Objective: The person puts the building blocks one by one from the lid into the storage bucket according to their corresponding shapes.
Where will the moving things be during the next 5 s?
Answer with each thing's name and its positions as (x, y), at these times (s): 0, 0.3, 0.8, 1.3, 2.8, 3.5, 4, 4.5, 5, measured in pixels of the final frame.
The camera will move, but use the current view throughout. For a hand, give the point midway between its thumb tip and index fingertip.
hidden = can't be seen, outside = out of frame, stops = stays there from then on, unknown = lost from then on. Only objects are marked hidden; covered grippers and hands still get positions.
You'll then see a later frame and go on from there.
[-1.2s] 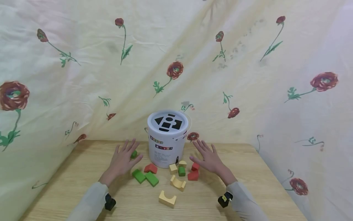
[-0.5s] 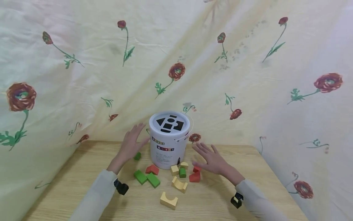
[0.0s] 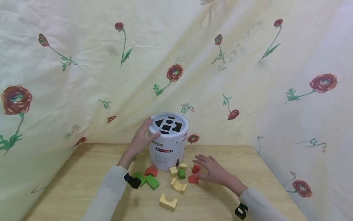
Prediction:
red triangular block: (194, 179) (194, 179) (194, 180) (193, 183) (191, 185) (192, 185) (191, 178) (181, 143) (167, 117)
right hand: (200, 169) (200, 173) (201, 182) (201, 185) (195, 184) (197, 189) (197, 178) (188, 144) (175, 118)

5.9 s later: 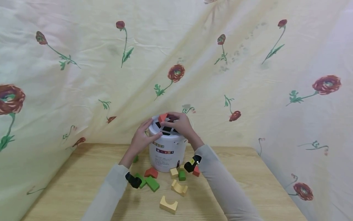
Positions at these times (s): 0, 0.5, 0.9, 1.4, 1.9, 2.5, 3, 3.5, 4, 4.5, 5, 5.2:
right hand: (168, 119) (166, 121) (168, 122) (168, 119) (188, 111) (205, 133) (203, 161) (204, 171) stops

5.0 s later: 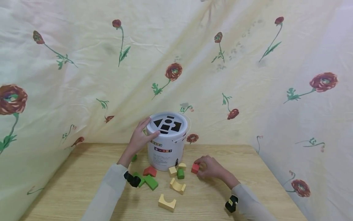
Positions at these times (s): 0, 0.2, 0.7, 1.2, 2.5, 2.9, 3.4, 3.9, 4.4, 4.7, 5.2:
red cube block: (195, 168) (195, 168) (195, 169) (195, 168) (189, 157) (188, 152) (185, 135) (179, 128) (172, 123) (168, 121) (167, 124)
right hand: (202, 170) (202, 170) (200, 169) (200, 169) (194, 158) (193, 152) (190, 136) (185, 128) (178, 122) (174, 121) (172, 123)

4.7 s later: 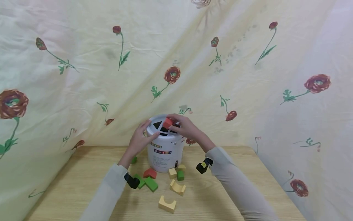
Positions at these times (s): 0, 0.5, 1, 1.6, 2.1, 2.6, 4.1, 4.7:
right hand: (173, 123) (171, 125) (170, 126) (171, 126) (171, 126) (173, 126) (184, 183) (181, 187)

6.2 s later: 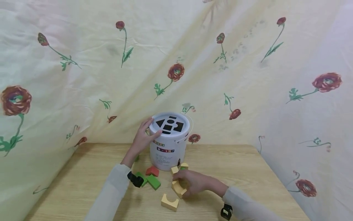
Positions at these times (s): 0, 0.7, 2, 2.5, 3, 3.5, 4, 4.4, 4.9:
yellow arch block: (179, 188) (178, 177) (188, 159) (192, 140) (188, 128) (185, 120) (182, 121) (180, 123) (180, 123)
right hand: (183, 189) (183, 178) (193, 159) (196, 140) (191, 128) (189, 119) (186, 120) (184, 121) (184, 122)

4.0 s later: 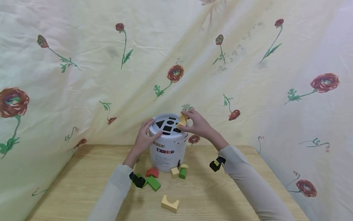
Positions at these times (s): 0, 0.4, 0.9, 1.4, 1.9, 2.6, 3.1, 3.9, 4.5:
right hand: (186, 121) (184, 122) (183, 123) (183, 124) (184, 124) (181, 134) (178, 170) (174, 203) (172, 204)

